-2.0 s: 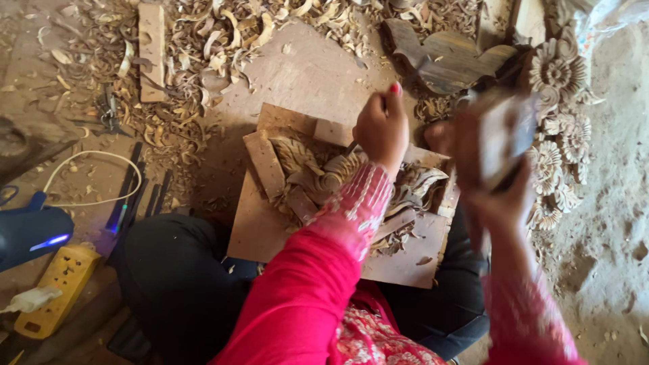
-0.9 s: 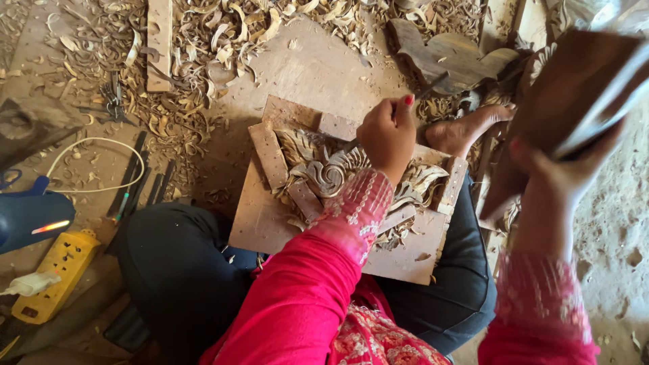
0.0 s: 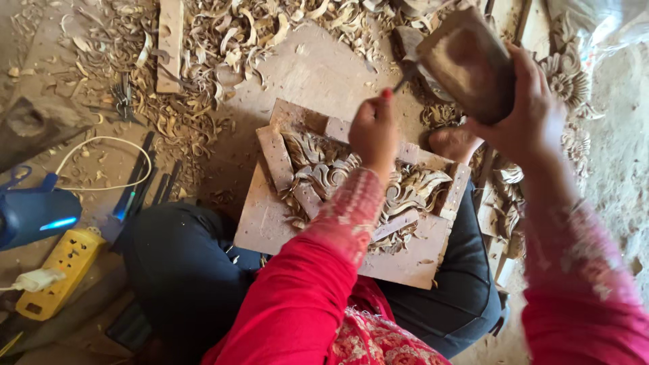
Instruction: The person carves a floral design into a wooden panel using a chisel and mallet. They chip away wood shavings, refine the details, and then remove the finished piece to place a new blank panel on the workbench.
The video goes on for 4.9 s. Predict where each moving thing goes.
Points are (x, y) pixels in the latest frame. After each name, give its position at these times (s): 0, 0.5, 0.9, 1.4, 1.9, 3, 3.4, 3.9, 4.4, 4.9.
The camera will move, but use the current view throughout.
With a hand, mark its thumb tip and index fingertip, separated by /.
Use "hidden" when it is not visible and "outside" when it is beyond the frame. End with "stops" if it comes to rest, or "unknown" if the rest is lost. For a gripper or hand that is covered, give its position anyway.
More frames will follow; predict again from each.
wooden block mallet: (467, 67) (448, 172) (463, 152) (504, 93) (388, 96) (523, 63) (513, 102) (514, 195) (538, 180) (503, 158)
thin metal chisel: (393, 91) (297, 125) (304, 128) (311, 136) (317, 123) (373, 81) (396, 135) (391, 151) (392, 138) (393, 153)
left hand: (385, 91)/(390, 106) (318, 137)/(311, 134) (325, 138)/(318, 136) (331, 142)/(325, 140) (321, 124)/(322, 126) (368, 76)/(376, 88) (410, 129)/(403, 132) (412, 147)/(405, 148) (401, 136)/(398, 141) (404, 144)/(398, 149)
right hand: (468, 123)/(522, 54) (434, 212)/(480, 166) (441, 201)/(512, 147) (449, 170)/(607, 102) (400, 150)/(440, 89) (466, 110)/(545, 54) (466, 156)/(547, 105) (474, 236)/(544, 198) (495, 237)/(576, 185) (480, 227)/(555, 165)

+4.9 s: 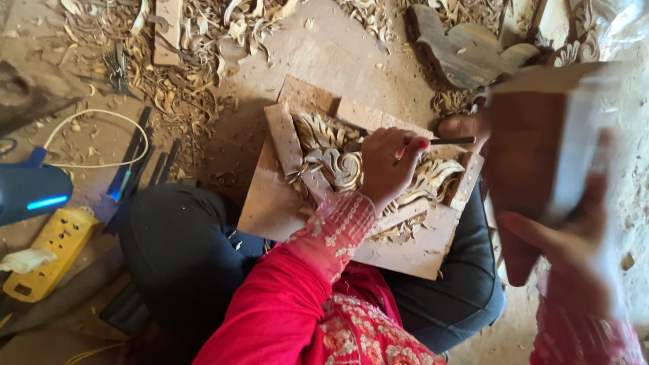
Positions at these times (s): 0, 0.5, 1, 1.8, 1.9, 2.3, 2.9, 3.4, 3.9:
wooden block mallet: (542, 157) (594, 158) (505, 184) hidden hidden hidden hidden hidden hidden
thin metal chisel: (416, 145) (408, 150) (353, 138) hidden hidden hidden hidden hidden hidden
carved floral wooden panel: (373, 172) (373, 172) (373, 172) (373, 172) (373, 172) (373, 172) (388, 176) (392, 178) (386, 162)
left hand: (430, 136)/(421, 140) (422, 147)/(416, 150) (376, 130)/(380, 140) (120, 176)/(117, 172) (123, 174)/(116, 170) (308, 162)/(313, 108) (318, 148)/(338, 115) (295, 75)/(298, 70) (290, 110)/(275, 106)
right hand: (511, 231)/(600, 167) (481, 223)/(591, 131) (483, 235)/(572, 161) (479, 302)/(509, 289) (487, 302)/(510, 292) (474, 217)/(489, 191) (443, 182)/(446, 157) (409, 162)/(414, 141) (302, 117)/(301, 110)

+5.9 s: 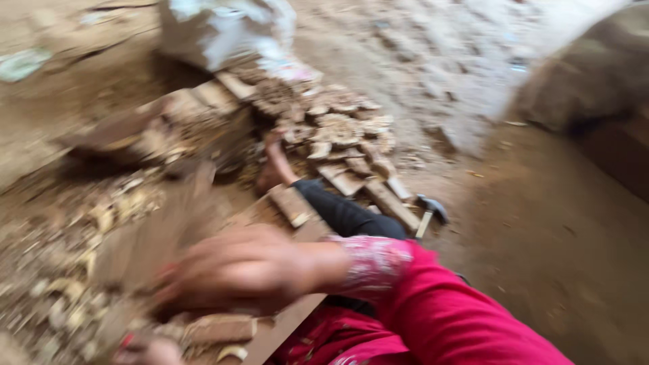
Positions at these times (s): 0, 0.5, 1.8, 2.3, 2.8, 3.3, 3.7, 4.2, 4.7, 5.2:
carved floral wooden panel: (162, 238) (203, 268) (235, 279) (234, 276) (237, 277) (237, 276) (233, 277) (235, 277) (234, 284) (257, 283)
right hand: (212, 308)/(201, 300) (259, 340)/(241, 341) (296, 238)/(294, 227) (254, 294)/(244, 295) (277, 195)/(280, 192) outside (241, 305)/(226, 304) (246, 295)/(233, 294) (302, 265)/(297, 229) (325, 282)/(313, 261)

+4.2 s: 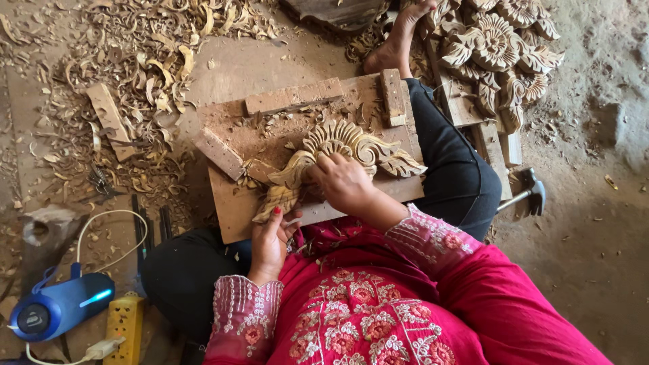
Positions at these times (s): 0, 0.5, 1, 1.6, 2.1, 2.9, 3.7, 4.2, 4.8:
carved floral wooden panel: (337, 158) (335, 164) (349, 176) (340, 179) (341, 128) (334, 98) (521, 35) stops
wooden work block with nailed cleats: (310, 156) (310, 156) (310, 156) (310, 156) (310, 156) (310, 156) (310, 156) (323, 166) (318, 148)
left hand: (274, 209)/(283, 197) (260, 215)/(273, 199) (250, 212)/(223, 180) (190, 175)/(180, 180) (201, 202)/(212, 201) (218, 207)/(222, 208) (228, 202)/(222, 209) (260, 242)/(241, 200) (229, 192)/(221, 156)
right hand: (327, 180)/(315, 171) (388, 184)/(405, 148) (403, 213)/(402, 188) (400, 214)/(397, 189) (398, 181)/(395, 161) (390, 142)/(383, 121) (467, 72)/(465, 64) (351, 208)/(331, 182) (341, 165)/(328, 147)

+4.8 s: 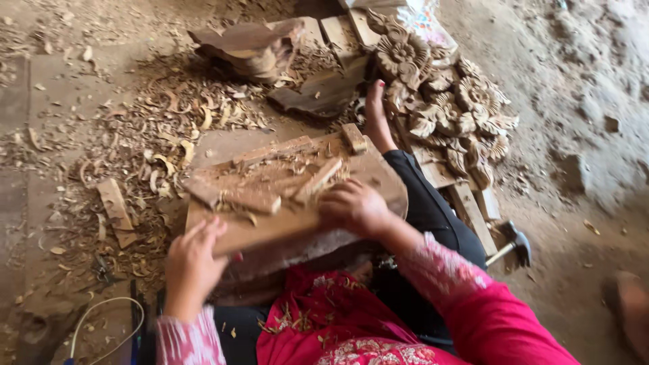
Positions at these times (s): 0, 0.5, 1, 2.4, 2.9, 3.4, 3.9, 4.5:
wooden work block with nailed cleats: (294, 203) (275, 131) (271, 106) (290, 215) (279, 216) (275, 197) (279, 181) (288, 195)
left hand: (230, 256)/(224, 224) (202, 141)/(179, 123) (208, 106)/(185, 95) (200, 249)/(187, 268) (182, 243)/(178, 243) (230, 107)/(234, 114) (310, 201)/(293, 174) (302, 282)/(294, 255)
right hand: (331, 224)/(318, 209) (313, 125)/(327, 93) (328, 88)/(349, 67) (357, 281)/(375, 241) (364, 180)/(374, 172) (338, 237)/(340, 242) (378, 186)/(378, 192) (371, 157)/(375, 153)

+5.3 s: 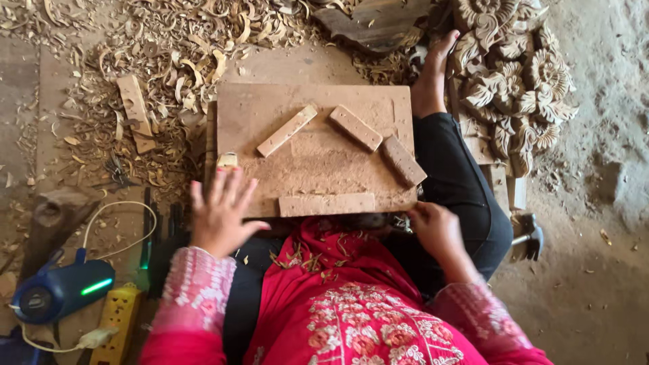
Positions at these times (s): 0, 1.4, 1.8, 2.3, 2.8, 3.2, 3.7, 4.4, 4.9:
dark uncarved scalloped wooden panel: (375, 22) (375, 22) (375, 22) (375, 22) (383, 18) (401, 13) outside (332, 168) (337, 167)
left hand: (270, 226)/(257, 179) (255, 185)/(223, 182) (247, 191)/(223, 192) (238, 202)/(227, 201) (238, 199)/(225, 197) (240, 199)/(225, 196) (244, 191)/(228, 187) (277, 210)/(257, 196) (276, 203)/(258, 196)
right hand: (413, 207)/(416, 200) (398, 131)/(410, 112) (418, 74)/(419, 72) (387, 55)/(394, 39) (395, 26)/(397, 39) outside/(414, 5) (419, 13)/outside (367, 154)/(371, 137) (401, 192)/(408, 167)

